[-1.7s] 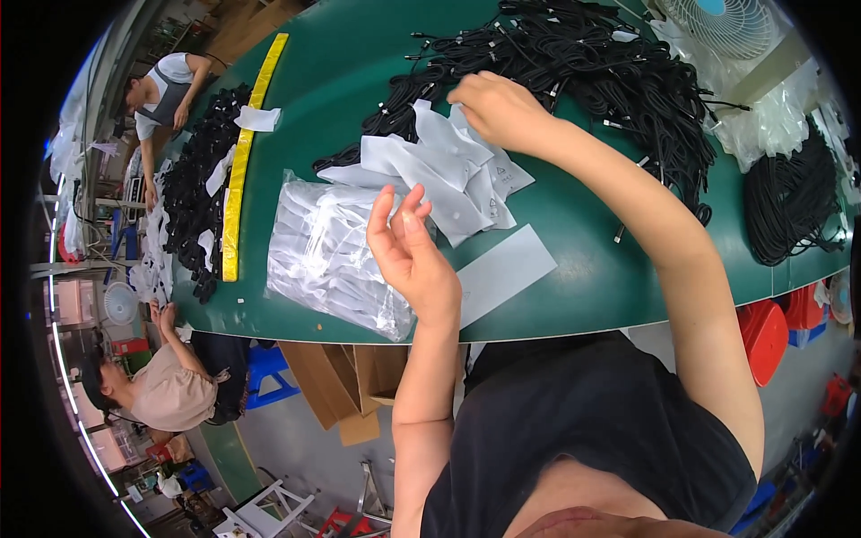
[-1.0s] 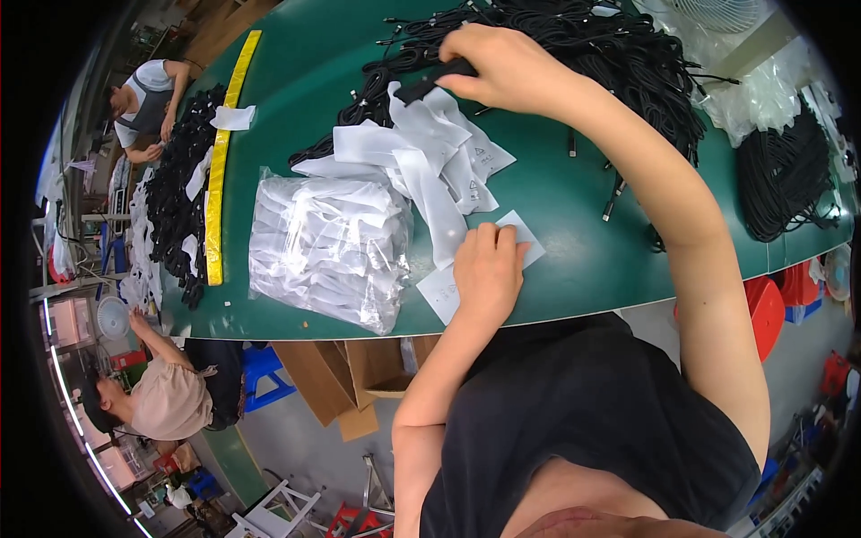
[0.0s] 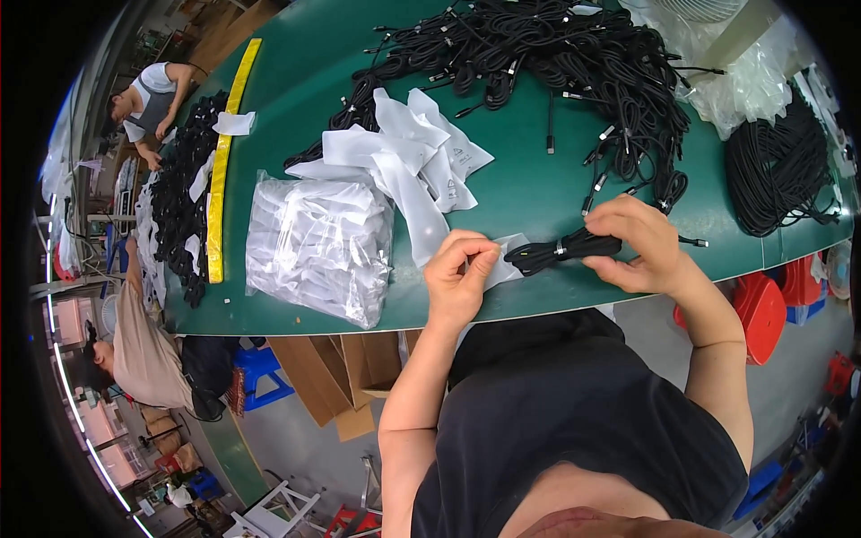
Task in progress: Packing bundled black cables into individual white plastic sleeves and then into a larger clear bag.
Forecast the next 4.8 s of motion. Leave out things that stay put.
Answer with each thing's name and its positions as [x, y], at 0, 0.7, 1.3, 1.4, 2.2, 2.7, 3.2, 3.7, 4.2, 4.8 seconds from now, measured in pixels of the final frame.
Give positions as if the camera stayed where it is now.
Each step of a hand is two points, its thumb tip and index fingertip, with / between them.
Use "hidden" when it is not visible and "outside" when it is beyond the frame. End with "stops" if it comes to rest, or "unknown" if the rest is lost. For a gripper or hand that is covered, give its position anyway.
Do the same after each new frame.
bundled black cable: [565, 249] [534, 253] hidden hidden hidden hidden hidden hidden hidden hidden
white plastic sleeve: [492, 262] [456, 258] [459, 239] [468, 260] [508, 299] [518, 279] [519, 276] [518, 273] [523, 275] [519, 269]
cable in white sleeve: [410, 206] [410, 206] [410, 206] [410, 206] [431, 224] [507, 259] [511, 258] [507, 255] [516, 257] [508, 255]
cable in white sleeve: hidden [429, 183] [429, 183] [429, 183] [429, 183] [441, 168] [503, 239] [499, 238] [514, 240] [498, 241]
cable in white sleeve: [457, 140] [457, 140] [457, 140] [457, 140] [457, 140] [457, 140] [434, 134] [477, 195] [509, 219] [497, 229]
cable in white sleeve: [357, 148] [357, 148] [357, 148] [357, 148] [357, 148] [357, 148] [357, 148] [357, 148] [395, 156] [481, 219]
left hand: [496, 250]/[493, 247] [510, 253]/[508, 253] [421, 237]/[431, 232] [424, 248]/[433, 243] [500, 318]/[494, 290] [508, 294]/[504, 267] [511, 291]/[506, 256] [510, 282]/[495, 234] [515, 287]/[497, 226] [522, 283]/[503, 218]
right hand: [589, 258]/[596, 231] [521, 283]/[517, 222] [495, 274]/[494, 229] [498, 282]/[500, 249] [487, 248]/[462, 205] [446, 186]/[451, 165] [481, 190]/[481, 169] [542, 214]/[535, 199] [444, 173]/[441, 156] [543, 316]/[520, 227]

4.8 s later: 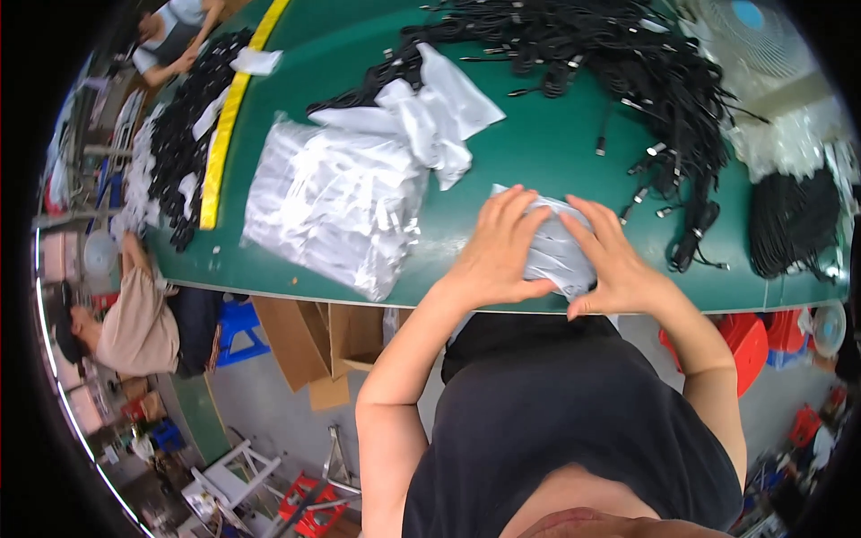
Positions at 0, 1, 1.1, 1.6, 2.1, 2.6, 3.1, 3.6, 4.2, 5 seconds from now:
large clear bag of sleeved cables: [335, 204] [304, 205] [303, 214] [313, 214] [315, 216] [316, 203] [311, 221] [314, 211] [242, 203] [342, 409]
white plastic sleeve: [554, 266] [389, 275] [394, 270] hidden hidden hidden hidden hidden hidden hidden
cable in white sleeve: [556, 252] [343, 298] [351, 290] hidden hidden hidden hidden hidden hidden hidden
cable in white sleeve: [556, 237] [351, 275] [358, 268] hidden hidden hidden hidden hidden hidden hidden
cable in white sleeve: [556, 223] [319, 288] [324, 282] hidden hidden hidden hidden hidden hidden hidden
cable in white sleeve: [549, 210] [340, 252] [339, 250] hidden hidden hidden hidden hidden hidden hidden
left hand: [546, 280]/[544, 210] [339, 279]/[330, 264] [361, 285]/[351, 273] [363, 277]/[361, 266] [365, 281]/[359, 266] [365, 297]/[357, 282] [361, 311]/[355, 305] [365, 290]/[335, 283] [91, 307]/[99, 278] [221, 452]/[238, 446]
right hand: [567, 317]/[561, 223] [429, 291]/[396, 234] [416, 288]/[398, 227] [403, 293]/[386, 241] [416, 215]/[418, 205] [391, 241]/[387, 234] [402, 252]/[400, 245] [423, 158]/[409, 140] unknown

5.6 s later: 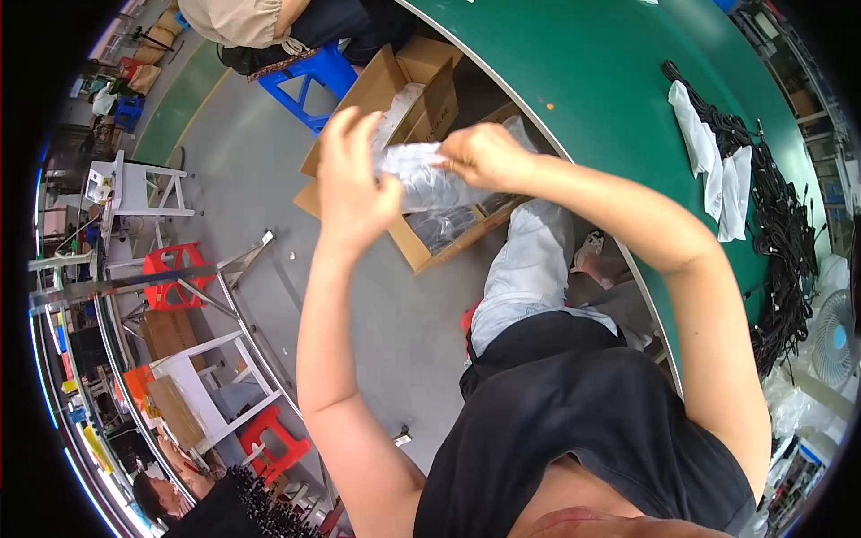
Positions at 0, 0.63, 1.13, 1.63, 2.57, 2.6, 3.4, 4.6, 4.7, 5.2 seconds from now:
large clear bag of sleeved cables: [437, 175] [481, 158] [452, 161] [447, 202] [454, 199] [454, 199] hidden hidden hidden hidden
cable in white sleeve: [683, 110] [683, 110] [683, 110] [683, 110] [683, 110] [683, 110] [659, 109] [668, 82] [659, 103] [659, 103]
cables in white sleeves: [735, 194] [735, 194] [735, 194] [735, 194] [735, 194] [735, 194] [717, 174] [679, 98] stops
bundled black cable: hidden hidden hidden hidden hidden hidden hidden [741, 191] [725, 187] [738, 256]
left hand: [381, 162]/[379, 115] [451, 173]/[454, 168] [453, 195]/[453, 196] [437, 248]/[435, 253] [428, 231]/[428, 229] [424, 228]/[423, 225] [670, 101]/[637, 69] [683, 150]/[695, 124] [695, 178]/[708, 158] [718, 225]/[714, 222]
right hand: [438, 165]/[446, 159] [465, 178]/[462, 176] [523, 119]/[516, 85] [542, 131]/[525, 96] [519, 128]/[513, 100] [511, 127]/[507, 101] [709, 187]/[720, 171] [743, 187]/[746, 185] [724, 194]/[726, 189] [727, 266]/[744, 264]

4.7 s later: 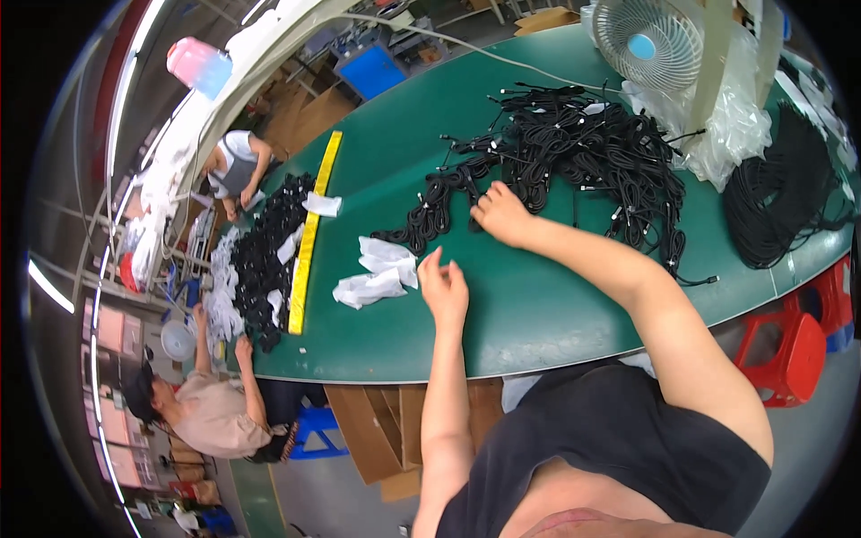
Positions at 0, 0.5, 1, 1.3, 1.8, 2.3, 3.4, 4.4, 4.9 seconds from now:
bundled black cable: [479, 215] [522, 242] [514, 234] [508, 239] [524, 251] [513, 246] [540, 262] [526, 257] [525, 256]
left hand: [451, 266]/[437, 248] [496, 252]/[498, 250] [500, 229]/[509, 217] [506, 238]/[509, 229] [524, 252]/[527, 243] [506, 245]/[512, 240] [510, 250]/[532, 237] [534, 259]/[534, 246] [528, 256]/[530, 246]
right hand: [484, 219]/[483, 212] [530, 257]/[532, 234] [531, 256]/[527, 227] [535, 261]/[537, 255] [543, 264]/[549, 261] [544, 268]/[551, 262] [544, 252]/[556, 230] [539, 262]/[544, 256] [541, 266]/[544, 256]

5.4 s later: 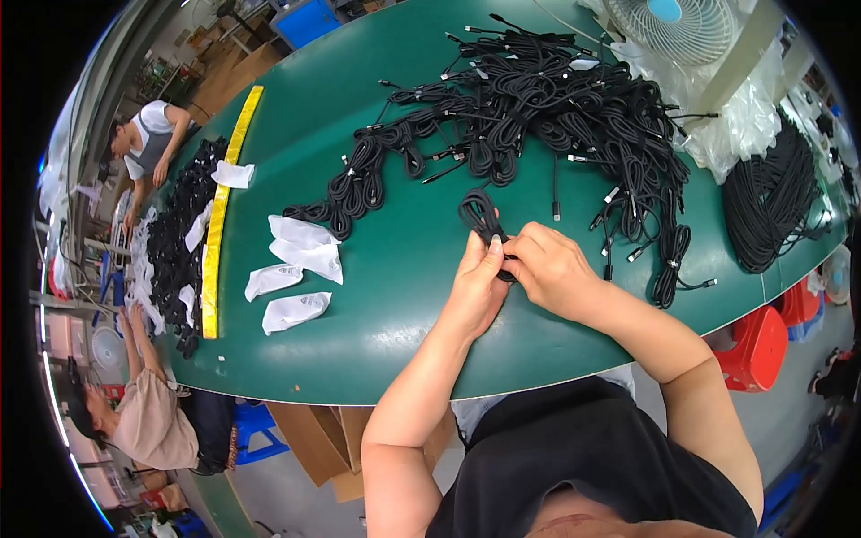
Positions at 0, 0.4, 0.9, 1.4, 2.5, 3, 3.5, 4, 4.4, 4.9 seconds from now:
bundled black cable: [490, 234] [492, 236] [343, 233] stops
bundled black cable: [412, 159] [412, 159] [413, 159] [430, 200] [449, 226] [480, 237] [492, 241] [482, 198] [452, 224] [462, 228]
left hand: [496, 240]/[500, 212] [513, 244]/[507, 212] [355, 220]/[378, 197] [421, 207]/[431, 199] [442, 229]/[449, 216] [472, 233]/[471, 227] [487, 239]/[489, 233] [443, 239]/[444, 194] [447, 231]/[457, 208] [474, 235]/[477, 220]
right hand: [509, 265]/[511, 253] [520, 209]/[517, 192] [418, 153]/[427, 137] [451, 215]/[441, 179] [497, 250]/[495, 249] [509, 225]/[498, 213] [512, 199]/[520, 202] [512, 185]/[512, 162] [501, 218]/[493, 198] [506, 246]/[517, 243]

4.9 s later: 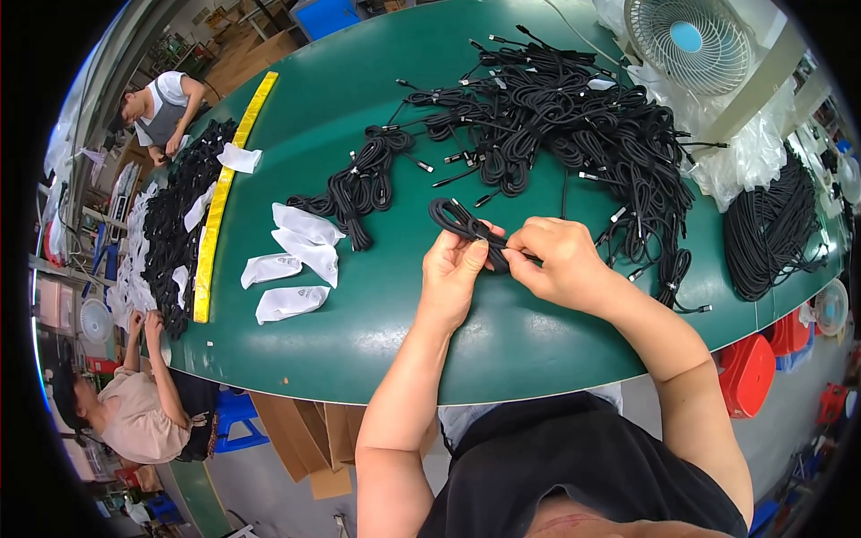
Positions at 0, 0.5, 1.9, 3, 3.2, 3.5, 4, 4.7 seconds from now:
bundled black cable: [474, 233] [471, 232] [536, 272] [366, 219] stops
bundled black cable: hidden hidden hidden [505, 222] [486, 226] [460, 236] [468, 238] [472, 234]
left hand: [483, 241]/[486, 226] [466, 232]/[479, 220] [534, 278]/[548, 279] [515, 244]/[496, 210] [474, 223]/[478, 216] [438, 225]/[449, 203] [455, 238]/[461, 201] [459, 242]/[470, 199]
right hand: [513, 255]/[525, 253] [515, 250]/[517, 243] [523, 205]/[533, 240] [503, 245]/[504, 227] [501, 249]/[491, 211] [496, 236]/[495, 227] [502, 239]/[503, 229] [508, 241]/[512, 234]

